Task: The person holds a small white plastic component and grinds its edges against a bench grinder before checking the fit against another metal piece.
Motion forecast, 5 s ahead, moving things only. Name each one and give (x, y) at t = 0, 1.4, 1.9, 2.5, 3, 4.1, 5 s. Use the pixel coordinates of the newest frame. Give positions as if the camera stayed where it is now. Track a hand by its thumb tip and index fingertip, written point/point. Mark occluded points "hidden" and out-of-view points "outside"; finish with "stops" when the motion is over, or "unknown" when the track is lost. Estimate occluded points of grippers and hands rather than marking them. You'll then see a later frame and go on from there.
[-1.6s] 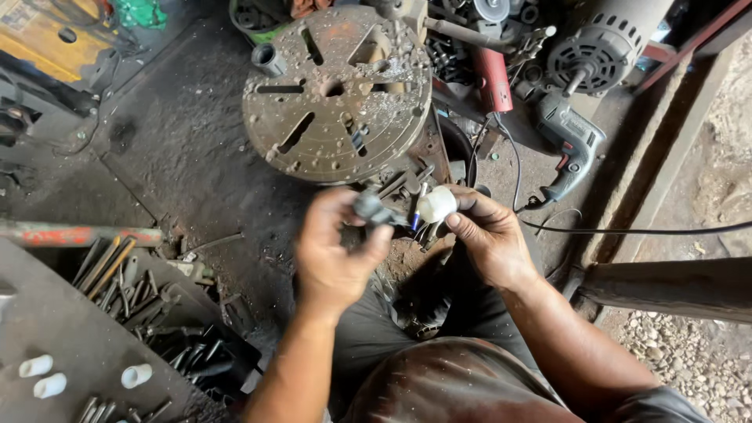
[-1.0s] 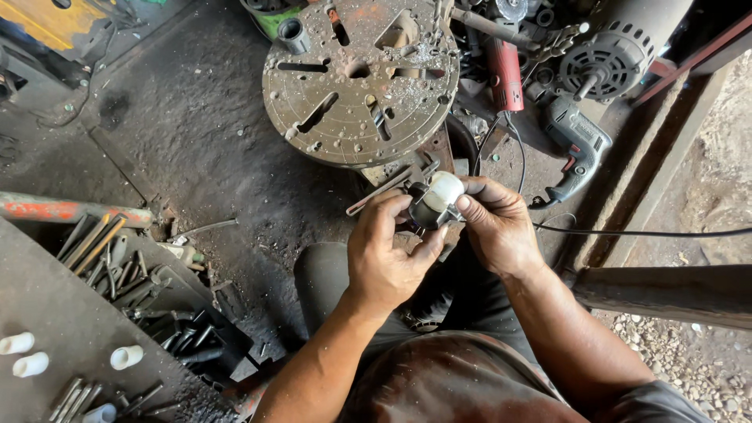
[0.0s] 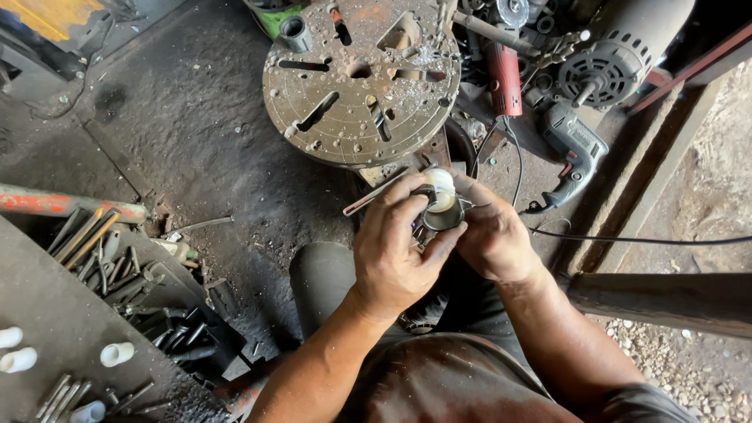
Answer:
white plastic bushing: (438, 189) (444, 208) (457, 219) (491, 276) (494, 284) (408, 208) (425, 210)
dark metal sleeve bracket: (442, 210) (445, 227) (458, 235) (492, 300) (499, 309) (413, 227) (433, 229)
left hand: (465, 222)/(429, 199) (407, 235)/(447, 196) (430, 238)/(447, 204) (467, 325)/(469, 252) (491, 346)/(468, 270) (400, 246)/(388, 189) (444, 235)/(424, 208)
right hand: (446, 212)/(436, 164) (451, 244)/(447, 189) (478, 247)/(460, 197) (515, 315)/(496, 242) (536, 325)/(504, 243) (442, 239)/(426, 188) (455, 200)/(415, 194)

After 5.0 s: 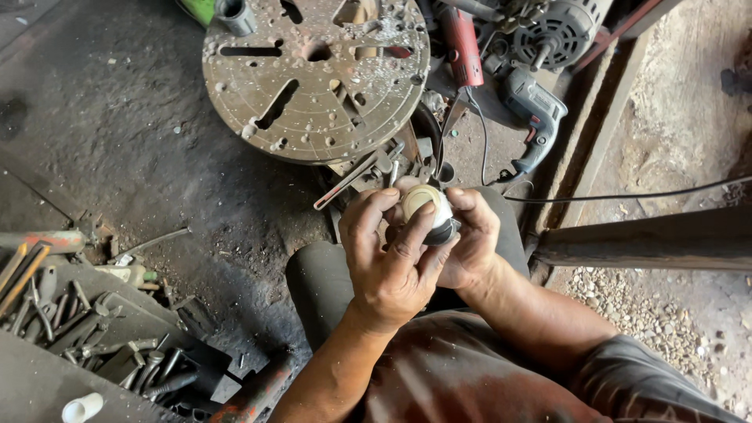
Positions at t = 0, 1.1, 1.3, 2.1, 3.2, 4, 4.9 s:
white plastic bushing: (425, 207) (400, 202) (393, 204) (406, 199) (425, 197) (429, 197) (437, 204)
dark metal sleeve bracket: (437, 227) (417, 223) (405, 223) (413, 216) (428, 215) (435, 223) (445, 235)
left hand: (452, 232)/(431, 207) (432, 249)/(377, 190) (408, 242)/(368, 184) (402, 228)/(384, 179) (419, 238)/(408, 171) (427, 254)/(407, 174) (445, 271)/(418, 181)
right hand: (453, 190)/(410, 190) (449, 210)/(412, 164) (436, 224)/(413, 172) (438, 228)/(409, 179) (448, 235)/(434, 178) (462, 241)/(449, 171) (472, 255)/(454, 177)

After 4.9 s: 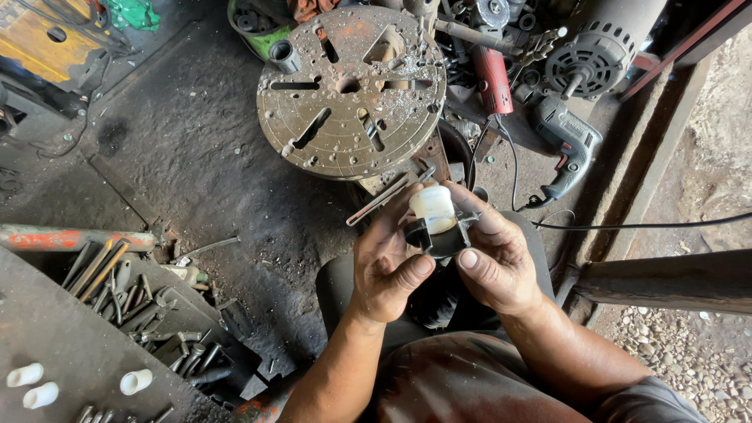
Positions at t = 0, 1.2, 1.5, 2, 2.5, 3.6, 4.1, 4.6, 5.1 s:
white plastic bushing: (434, 207) (446, 211) (452, 213) (457, 214) (457, 212) (436, 224) (428, 232) (427, 238) (431, 230)
dark metal sleeve bracket: (439, 235) (460, 231) (466, 231) (472, 234) (475, 230) (456, 225) (446, 239) (459, 254) (451, 245)
left hand: (434, 264)/(418, 187) (483, 245)/(440, 199) (481, 246)/(446, 201) (489, 248)/(448, 203) (490, 249)/(450, 200) (442, 247)/(426, 205) (426, 257)/(425, 211) (437, 264)/(427, 213) (404, 232)/(435, 200)
right hand: (464, 254)/(453, 185) (481, 205)/(429, 211) (483, 199)/(430, 200) (491, 204)/(437, 187) (491, 200)/(437, 183) (515, 205)/(449, 185) (446, 274)/(457, 217) (458, 280)/(473, 229) (439, 278)/(471, 224)

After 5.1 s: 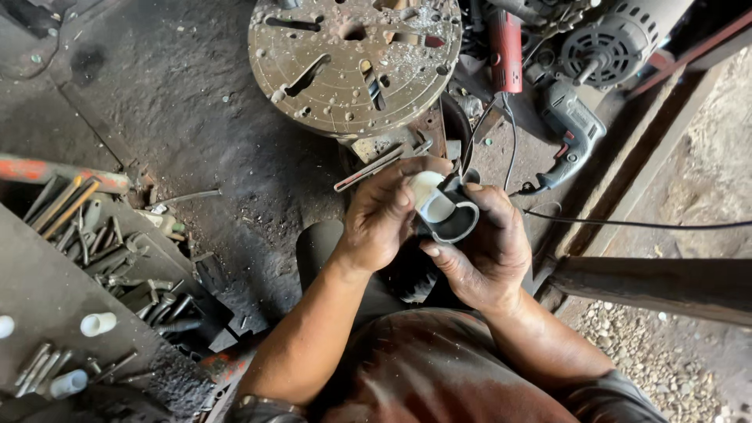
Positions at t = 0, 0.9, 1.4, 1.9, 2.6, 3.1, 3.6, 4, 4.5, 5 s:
white plastic bushing: (430, 196) (431, 193) (428, 195) (418, 202) (340, 215) (275, 200) (261, 210) (340, 194) (414, 186) (438, 180)
dark metal sleeve bracket: (450, 215) (441, 206) (434, 210) (440, 219) (378, 209) (308, 54) (300, 49) stops
left hand: (402, 194)/(439, 165) (404, 166)/(446, 171) (404, 165)/(441, 169) (411, 182)/(442, 191) (314, 188)/(337, 194) (230, 180)/(274, 159) (209, 189)/(274, 196) (302, 180)/(359, 176) (404, 205)/(407, 194) (440, 201)/(438, 190)
right hand: (431, 248)/(474, 195) (424, 240)/(476, 186) (416, 242)/(454, 187) (424, 249)/(445, 200) (381, 221)/(355, 194) (271, 76)/(291, 31) (276, 82)/(283, 50) (342, 223)/(334, 176) (431, 201)/(419, 160) (462, 193)/(452, 154)

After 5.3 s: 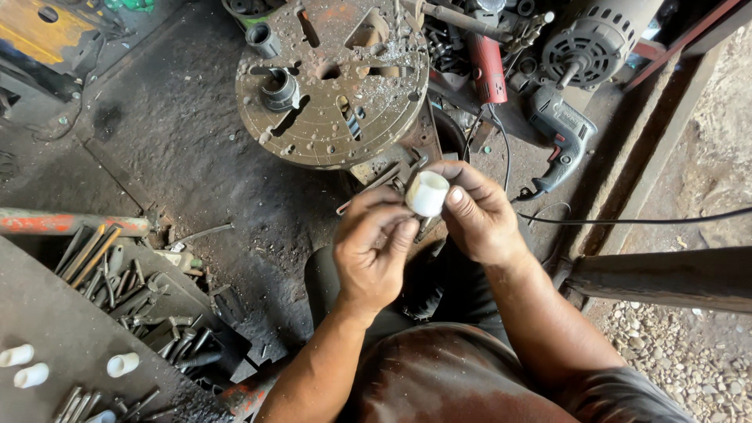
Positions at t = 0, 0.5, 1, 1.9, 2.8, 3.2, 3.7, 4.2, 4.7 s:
white plastic bushing: (427, 194) (415, 231) (322, 274) outside hidden outside outside outside outside
left hand: (412, 217)/(413, 211) (423, 255)/(400, 242) (317, 309)/(303, 307) outside outside outside outside outside outside
right hand: (451, 191)/(427, 172) (445, 196)/(423, 198) (347, 282)/(340, 268) outside unknown

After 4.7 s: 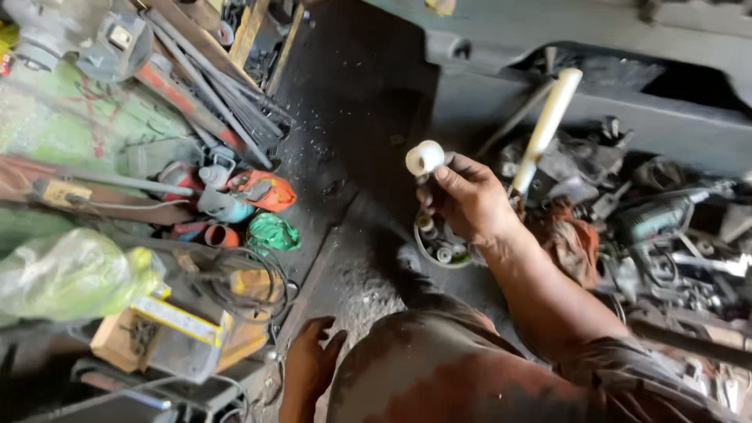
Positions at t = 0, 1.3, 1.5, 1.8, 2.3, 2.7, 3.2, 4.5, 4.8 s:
white plastic bushing: (424, 159) outside outside outside outside outside stops
left hand: (343, 333)/(335, 321) (107, 18)/(119, 43) (116, 24)/(123, 49) (123, 28)/(133, 46) outside outside outside outside outside
right hand: (438, 171)/(429, 168) outside outside outside outside outside outside stops

